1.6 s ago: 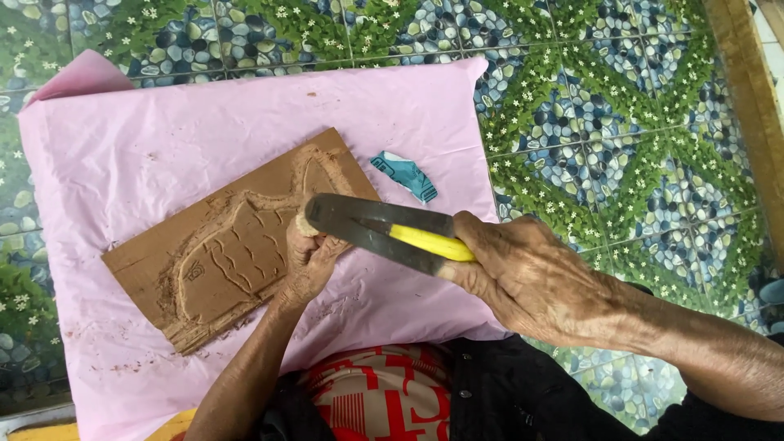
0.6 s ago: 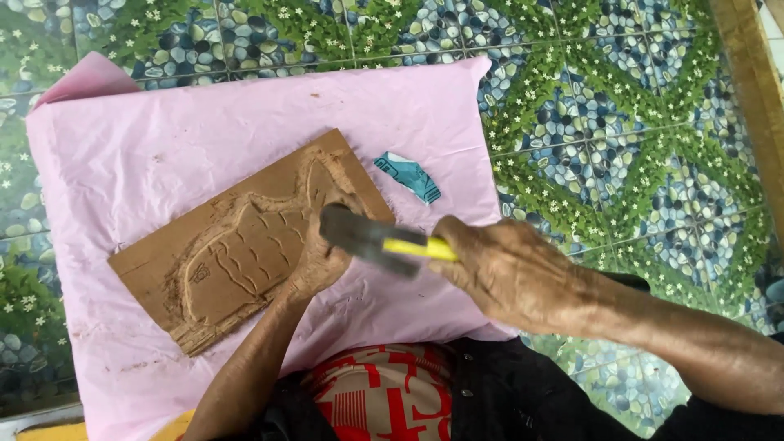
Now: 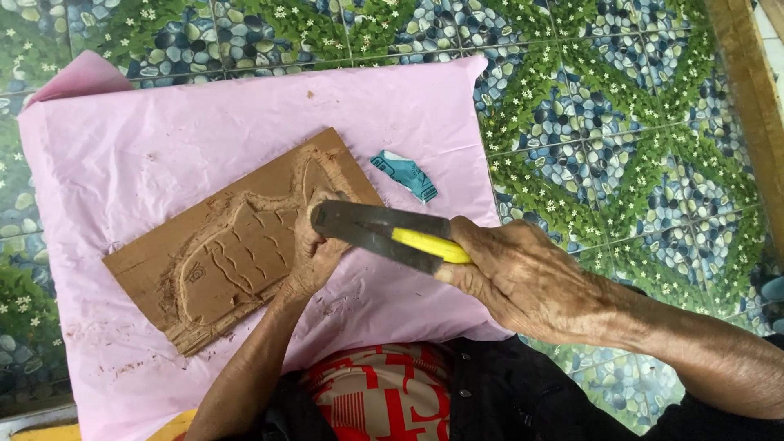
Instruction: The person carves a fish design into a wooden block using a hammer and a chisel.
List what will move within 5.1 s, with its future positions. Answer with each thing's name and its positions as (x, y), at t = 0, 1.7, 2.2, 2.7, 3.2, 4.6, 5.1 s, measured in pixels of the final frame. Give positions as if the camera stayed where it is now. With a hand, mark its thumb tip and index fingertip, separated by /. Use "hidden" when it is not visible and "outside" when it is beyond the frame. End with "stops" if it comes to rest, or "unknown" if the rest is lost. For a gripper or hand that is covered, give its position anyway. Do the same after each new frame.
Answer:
claw hammer with yellow and black handle: (448, 250) (450, 255) (463, 233) (456, 245) (424, 254) (432, 276) (436, 292)
wood-handled chisel: (321, 218) (332, 222) (321, 219) (315, 223) hidden (315, 225) (329, 232)
left hand: (366, 222)/(348, 222) (366, 236)/(359, 219) (365, 224)/(347, 215) (355, 230)/(352, 217) (350, 223)/(342, 207) (332, 241)/(334, 236) (354, 223)/(344, 210)
right hand: (442, 272)/(453, 257) (451, 277)/(458, 271) (466, 255)/(458, 237) (453, 269)/(443, 241) (427, 271)/(438, 262) (446, 294)/(437, 282) (448, 307)/(436, 300)

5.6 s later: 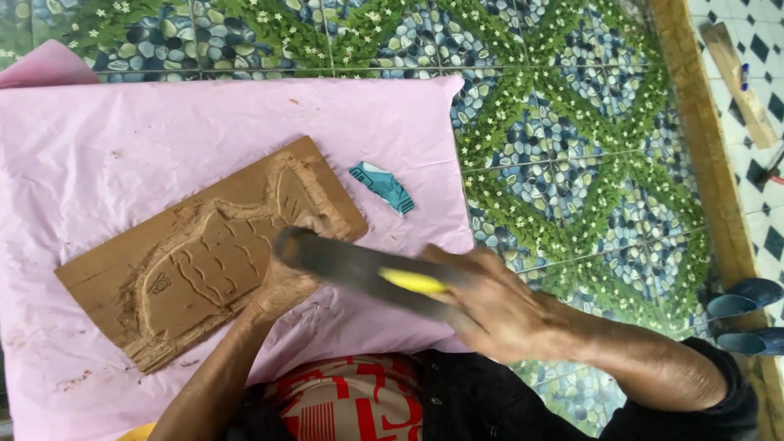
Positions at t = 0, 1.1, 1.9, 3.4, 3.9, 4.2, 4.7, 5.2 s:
claw hammer with yellow and black handle: (423, 283) (408, 260) (425, 254) (444, 271) (445, 244) (484, 267) (480, 252) (445, 280)
wood-handled chisel: hidden (316, 229) (301, 226) hidden (303, 225) (286, 231) (258, 242) (59, 318)
left hand: (348, 259)/(330, 239) (347, 240)/(349, 224) (346, 235)/(335, 229) (345, 236)/(335, 223) (352, 231)/(342, 217) (333, 243)/(329, 225) (296, 231)/(281, 216) (107, 279)/(60, 276)
right hand: (430, 292)/(432, 294) (437, 271)/(408, 233) (440, 270)/(418, 239) (431, 288)/(419, 284) (442, 261)/(409, 224) (496, 273)/(492, 249) (460, 270)/(458, 262) (425, 291)/(440, 273)

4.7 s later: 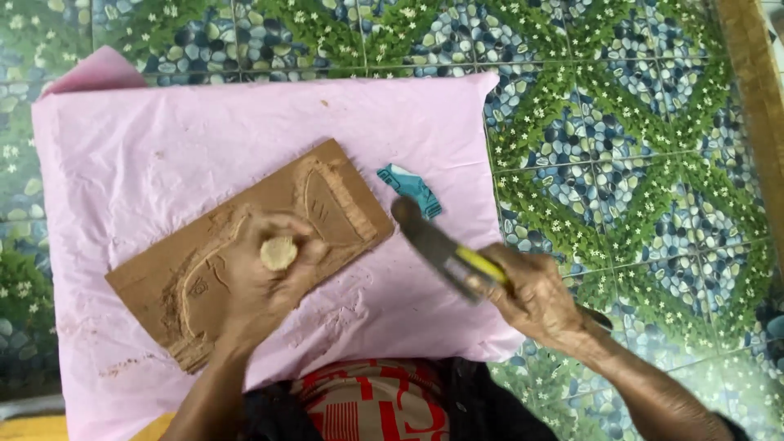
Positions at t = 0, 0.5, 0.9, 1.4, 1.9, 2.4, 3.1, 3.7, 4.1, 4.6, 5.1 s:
claw hammer with yellow and black handle: (490, 269) (460, 295) (469, 299) (469, 299) (469, 299) (469, 299) (469, 299) (461, 303) (480, 285) (479, 233) (462, 228)
wood-handled chisel: (279, 251) (102, 317) (113, 325) (70, 311) hidden hidden (159, 228) (361, 205) (359, 198) (369, 199) (368, 202)
wooden block with fish carving: (249, 255) (249, 255) (249, 255) (245, 262) (271, 231) (241, 213) (209, 229) stops
left hand: (316, 241)/(302, 227) (145, 282)/(104, 279) (160, 283)/(115, 285) (90, 296)/(77, 287) (88, 146)/(82, 134) (92, 168)/(84, 159) (197, 231)/(178, 213) (382, 221)/(384, 194) (385, 211)/(387, 188) (402, 214)/(391, 189) (400, 217)/(391, 190)
right hand: (478, 283)/(477, 275) (443, 302)/(460, 284) (395, 260)/(392, 238) (389, 208)/(389, 202) (509, 251)/(487, 229) (408, 180)/(405, 169) (425, 276)/(433, 250) (449, 307)/(467, 290) (481, 298)/(487, 285) (481, 243)/(468, 222) (471, 237)/(454, 222)

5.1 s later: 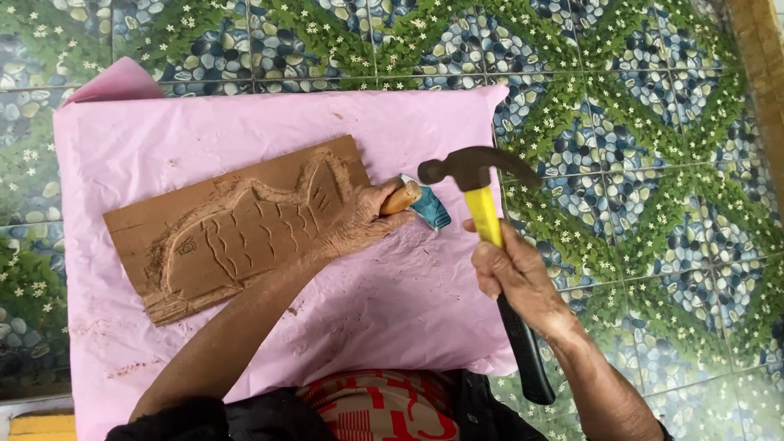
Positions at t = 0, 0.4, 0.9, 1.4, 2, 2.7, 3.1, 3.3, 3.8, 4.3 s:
claw hammer with yellow and black handle: (490, 233) (499, 230) (496, 233) (476, 253) (481, 246) (498, 295) (502, 324) (485, 322) stops
wood-handled chisel: (385, 206) (383, 209) (381, 217) (374, 218) (367, 217) (389, 259) (383, 256) (377, 255) (374, 257) (368, 259)
left hand: (415, 221)/(408, 194) (410, 223)/(404, 195) (408, 227)/(403, 204) (399, 230)/(390, 211) (389, 231)/(382, 205) (430, 248)/(414, 242) (424, 246)/(408, 241) (420, 247)/(402, 241) (416, 248)/(399, 244) (418, 253)/(392, 247)
right hand: (488, 242)/(471, 227) (495, 238)/(477, 224) (484, 247)/(467, 234) (465, 261)/(452, 249) (468, 254)/(455, 240) (484, 299)/(478, 276) (487, 326)/(479, 312) (464, 330)/(463, 314) (463, 329)/(461, 316) (461, 330)/(460, 326)

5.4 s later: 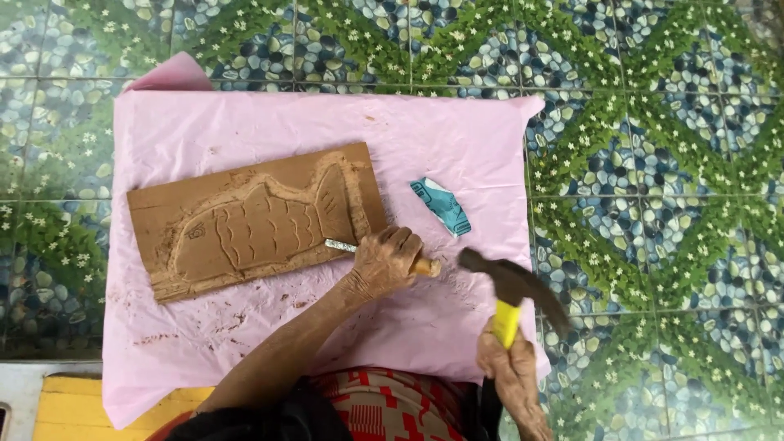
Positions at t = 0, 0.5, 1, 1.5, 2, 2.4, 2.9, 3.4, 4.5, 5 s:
claw hammer with yellow and black handle: (503, 336) (485, 334) (523, 329) (486, 270) (395, 215) (344, 183) (293, 196) (254, 184) (294, 190) (263, 209)
wood-handled chisel: (385, 256) (384, 252) (380, 242) (280, 194) (266, 209) (282, 213) (282, 217) (265, 213) (277, 215) hidden
left hand: (431, 250)/(410, 249) (439, 255)/(411, 248) (415, 236)/(391, 253) (253, 182)/(283, 174) (250, 193)/(249, 186) (282, 207)/(264, 200) (280, 209)/(266, 209) (281, 208)/(272, 222) (279, 204)/(264, 210) (283, 223)/(274, 223)
right hand: (484, 338)/(482, 329) (473, 338)/(472, 331) (503, 332)/(501, 325) (465, 277)/(461, 260) (384, 225)/(380, 225) (332, 188)/(337, 193) (256, 201)/(297, 209) (222, 201)/(210, 198) (274, 188)/(247, 186) (246, 219)/(253, 218)

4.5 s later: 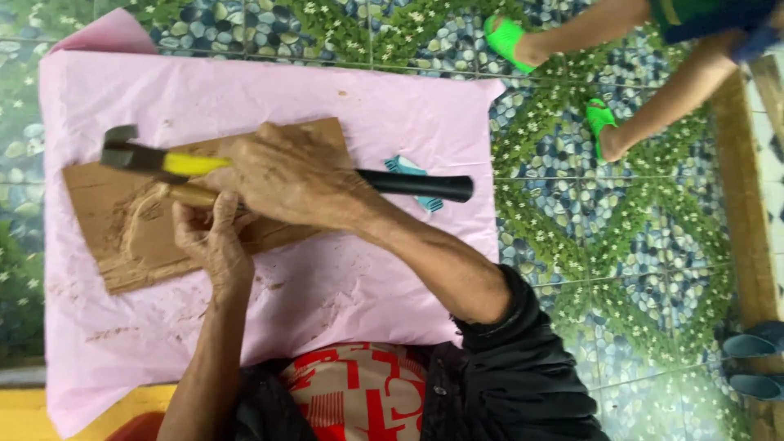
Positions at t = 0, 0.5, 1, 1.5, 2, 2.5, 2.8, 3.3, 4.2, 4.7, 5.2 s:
claw hammer with yellow and black handle: (245, 169) (207, 191) (207, 180) (246, 193) (289, 185) (269, 190) (269, 184) (230, 191) (435, 248) (440, 299) (437, 302)
wood-handled chisel: (218, 201) hidden hidden hidden (248, 212) (239, 215) (243, 215) (242, 214) (240, 211) (303, 169) (309, 186)
left hand: (220, 189)/(202, 195) (228, 208)/(217, 209) (231, 202)/(220, 199) (245, 204)/(229, 200) (254, 213)/(234, 199) (246, 208)/(211, 207) (253, 210)/(225, 208) (245, 201)/(231, 215) (265, 212)/(233, 199) (321, 182)/(313, 163) (340, 184)/(326, 172)
right hand: (223, 166)/(188, 164) (187, 202)/(194, 201) (186, 193)/(201, 193) (219, 197)/(225, 194) (262, 186)/(256, 172) (238, 189)/(259, 207) (221, 185)/(253, 200) (204, 205)/(223, 212) (425, 257)/(432, 271) (422, 302)/(438, 281) (419, 305)/(433, 285)

